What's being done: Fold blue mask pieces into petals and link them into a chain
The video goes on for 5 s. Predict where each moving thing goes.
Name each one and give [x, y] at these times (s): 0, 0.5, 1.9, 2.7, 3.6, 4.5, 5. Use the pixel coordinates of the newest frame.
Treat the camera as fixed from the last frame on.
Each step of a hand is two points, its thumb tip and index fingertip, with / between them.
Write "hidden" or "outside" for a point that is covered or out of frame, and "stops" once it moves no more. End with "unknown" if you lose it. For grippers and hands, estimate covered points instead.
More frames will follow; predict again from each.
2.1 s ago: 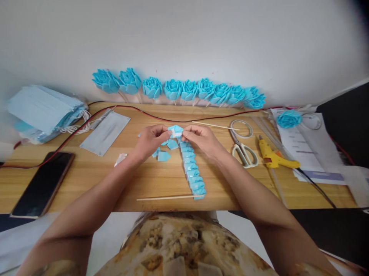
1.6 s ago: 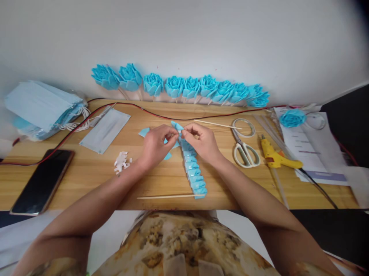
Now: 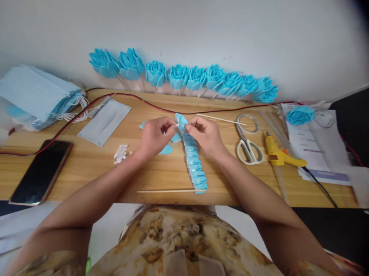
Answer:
left hand: [173, 127]/[175, 130] [128, 145]/[122, 153] [180, 120]/[175, 127] [175, 123]/[174, 127] [178, 130]/[179, 132] [177, 127]/[176, 133] [183, 128]/[175, 130]

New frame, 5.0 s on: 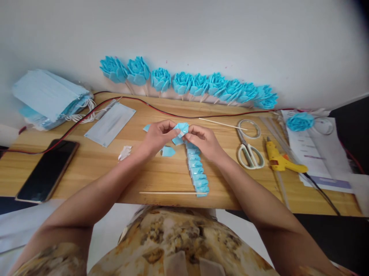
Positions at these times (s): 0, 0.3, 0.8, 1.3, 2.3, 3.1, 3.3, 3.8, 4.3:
left hand: [186, 131]/[178, 133] [186, 133]/[179, 135] [179, 130]/[177, 134] [176, 123]/[174, 128] [179, 133]/[180, 135] [178, 133]/[180, 138] [179, 134]/[180, 137] [171, 129]/[173, 134] [134, 145]/[127, 153]

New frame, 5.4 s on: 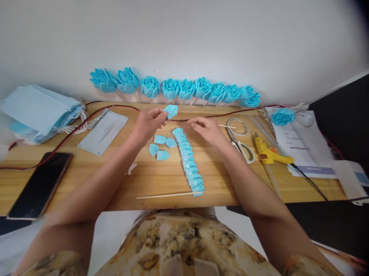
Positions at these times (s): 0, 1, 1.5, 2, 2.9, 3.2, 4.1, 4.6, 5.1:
folded blue mask petal: [171, 111] [169, 118] [175, 123] [176, 123] [178, 123] [178, 124] [177, 123] [176, 123] [179, 124]
left hand: [167, 115]/[167, 121] [166, 120]/[167, 126] [172, 125]/[172, 129] [174, 125]/[174, 128] [175, 126]/[175, 131] [175, 125]/[176, 130] [177, 124]/[178, 122] [175, 127]/[177, 116] [177, 128]/[177, 113]
right hand: [190, 125]/[186, 124] [180, 131]/[180, 131] [180, 129]/[180, 128] [181, 127]/[182, 126] [182, 126]/[179, 122] [182, 126]/[182, 126] [182, 127]/[182, 127] [181, 125]/[177, 121] [180, 128]/[176, 118]

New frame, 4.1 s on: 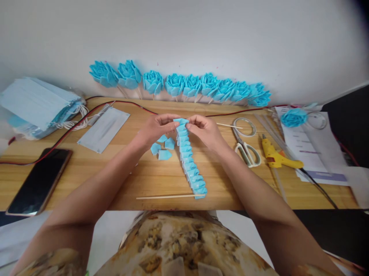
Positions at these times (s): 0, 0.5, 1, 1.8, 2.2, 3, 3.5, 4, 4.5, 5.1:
left hand: [181, 124]/[182, 121] [178, 126]/[181, 115] [180, 127]/[181, 112] [177, 127]/[178, 110] [178, 130]/[182, 112] [180, 125]/[180, 111] [178, 128]/[180, 111] [180, 131]/[182, 112] [177, 127]/[177, 106] [179, 128]/[179, 108]
right hand: [186, 126]/[186, 126] [185, 124]/[181, 120] [183, 127]/[180, 117] [184, 128]/[179, 116] [183, 126]/[179, 117] [183, 127]/[180, 114] [183, 127]/[179, 115] [185, 124]/[181, 115] [190, 118]/[181, 113] [182, 127]/[179, 115]

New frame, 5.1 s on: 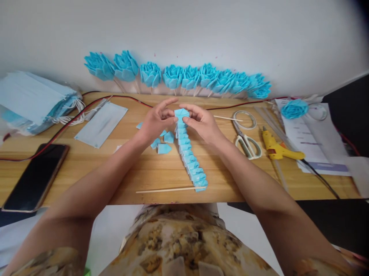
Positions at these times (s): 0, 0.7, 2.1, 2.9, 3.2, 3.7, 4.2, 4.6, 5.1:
folded blue mask petal: [182, 113] [182, 113] [179, 111] [182, 111] [184, 111] [187, 120] [188, 118] [187, 120] [187, 123]
left hand: [178, 120]/[178, 99] [183, 123]/[180, 126] [183, 118]/[174, 125] [183, 124]/[178, 129] [182, 114]/[177, 126] [188, 123]/[181, 132] [185, 122]/[179, 129] [188, 124]/[180, 132] [188, 125]/[181, 135]
right hand: [181, 119]/[178, 107] [185, 115]/[181, 104] [183, 126]/[178, 112] [191, 117]/[184, 112] [189, 119]/[187, 112] [190, 115]/[190, 122] [198, 108]/[193, 124] [192, 112]/[196, 127] [188, 115]/[191, 125]

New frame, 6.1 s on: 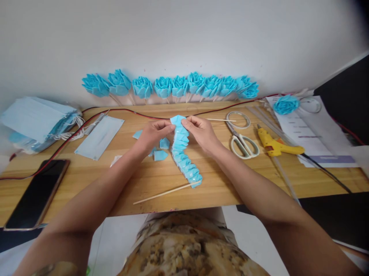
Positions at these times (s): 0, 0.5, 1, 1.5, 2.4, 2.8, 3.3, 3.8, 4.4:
folded blue mask petal: [177, 120] [175, 119] [173, 114] [171, 114] [175, 118] [170, 113] [172, 110] [173, 111] [169, 112]
left hand: [178, 124]/[172, 133] [176, 125]/[171, 131] [173, 118]/[170, 131] [173, 125]/[170, 130] [178, 129]/[174, 135] [174, 124]/[170, 130] [176, 127]/[172, 131] [176, 127]/[172, 131] [177, 124]/[171, 133]

